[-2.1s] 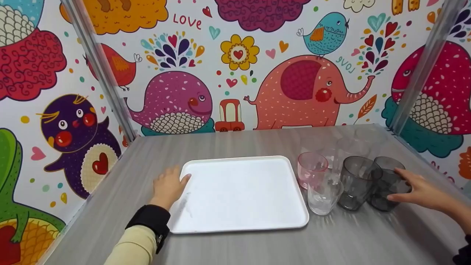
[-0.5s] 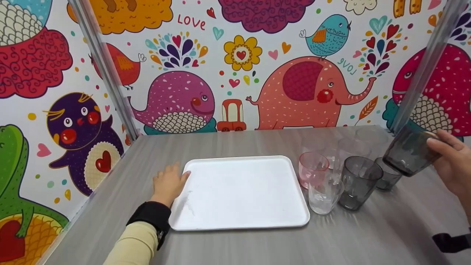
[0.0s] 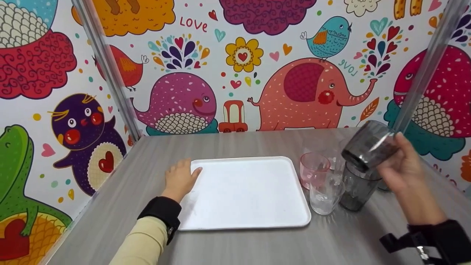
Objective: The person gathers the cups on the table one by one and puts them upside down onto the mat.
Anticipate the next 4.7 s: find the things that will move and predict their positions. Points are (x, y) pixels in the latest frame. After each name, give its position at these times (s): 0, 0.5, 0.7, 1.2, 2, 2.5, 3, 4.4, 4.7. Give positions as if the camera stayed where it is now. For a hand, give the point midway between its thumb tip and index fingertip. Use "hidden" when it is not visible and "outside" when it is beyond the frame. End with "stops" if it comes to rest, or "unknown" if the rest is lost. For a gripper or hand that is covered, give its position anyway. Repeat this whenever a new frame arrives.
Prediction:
short smoky gray cup: hidden (315, 139) (294, 141) (264, 144) (240, 134) (201, 159) (203, 164) (201, 163) (199, 161)
left hand: (195, 167) (224, 149) (240, 141) (256, 143) (233, 140) (200, 150) (203, 156) (202, 147) (200, 141)

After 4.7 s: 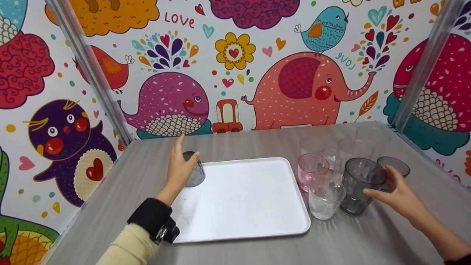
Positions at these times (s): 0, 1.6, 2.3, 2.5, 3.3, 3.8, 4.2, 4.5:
tall smoky gray cup: (361, 186) (374, 175) (355, 156) (328, 149) (275, 144) (263, 149) (258, 151) (256, 154)
left hand: (190, 147) (192, 169) (203, 167) (213, 164) (228, 156) (243, 151) (249, 154) (248, 158)
right hand: (377, 180) (377, 174) (363, 154) (341, 150) (286, 143) (275, 147) (269, 151) (267, 153)

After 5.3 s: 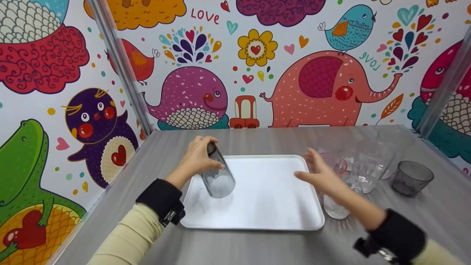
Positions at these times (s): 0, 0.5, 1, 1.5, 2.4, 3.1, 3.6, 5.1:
tall smoky gray cup: (216, 172) (201, 177) (203, 176) (200, 171) stops
short clear cup: (339, 203) (339, 203) (339, 203) (339, 203) (338, 196) (336, 195) (306, 163) (264, 157)
left hand: (220, 156) (209, 164) (210, 164) (210, 152) (222, 179) (219, 180) (231, 172) (256, 154)
right hand: (302, 165) (365, 178) (376, 188) (367, 189) (346, 193) (342, 191) (321, 163) (284, 170)

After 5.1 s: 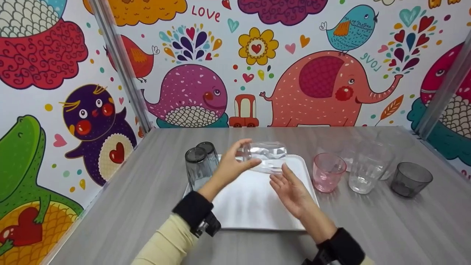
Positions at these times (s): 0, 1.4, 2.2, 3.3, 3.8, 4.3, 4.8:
short clear cup: (263, 157) (195, 205) (193, 196) stops
short smoky gray cup: (410, 180) (410, 180) (410, 180) (409, 179) (424, 163) (369, 155) (308, 147)
left hand: (256, 154) (203, 200) (211, 184) (237, 188) (237, 188) (246, 189) (256, 174)
right hand: (283, 170) (370, 203) (454, 170) (418, 181) (428, 164) unknown

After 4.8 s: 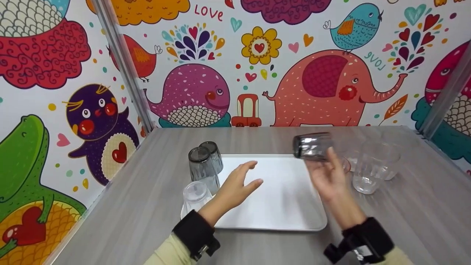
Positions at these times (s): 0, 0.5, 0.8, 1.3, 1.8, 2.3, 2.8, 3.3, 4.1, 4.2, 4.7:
short smoky gray cup: (313, 146) (280, 166) (279, 165) (268, 158) (245, 155) (237, 160) (236, 160) (237, 159) (234, 154) stops
tall clear cup: (373, 169) (373, 169) (373, 169) (373, 169) (373, 169) (373, 169) (373, 169) (373, 169) (372, 168) (372, 168) (380, 161)
left hand: (260, 174) (273, 167) (277, 168) (265, 160) (242, 155) (237, 159) (237, 156) (240, 153) (256, 167) (255, 165) (249, 164)
right hand: (324, 150) (289, 168) (287, 168) (291, 169) (322, 188) (387, 210) (409, 215) (410, 204) (379, 161) (377, 161) (386, 152)

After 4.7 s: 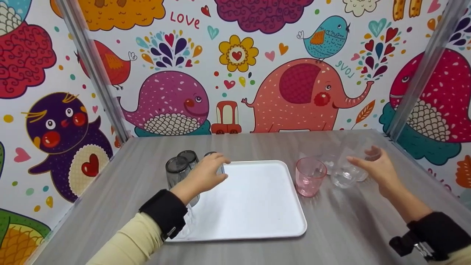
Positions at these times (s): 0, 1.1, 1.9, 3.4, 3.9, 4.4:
tall clear cup: (353, 163) (268, 170) (267, 169) (214, 181) (214, 180) (212, 177)
left hand: (229, 172) (256, 175) (255, 180) (216, 172) (223, 171) (228, 171)
right hand: (359, 155) (286, 166) (282, 169) (388, 167) unknown

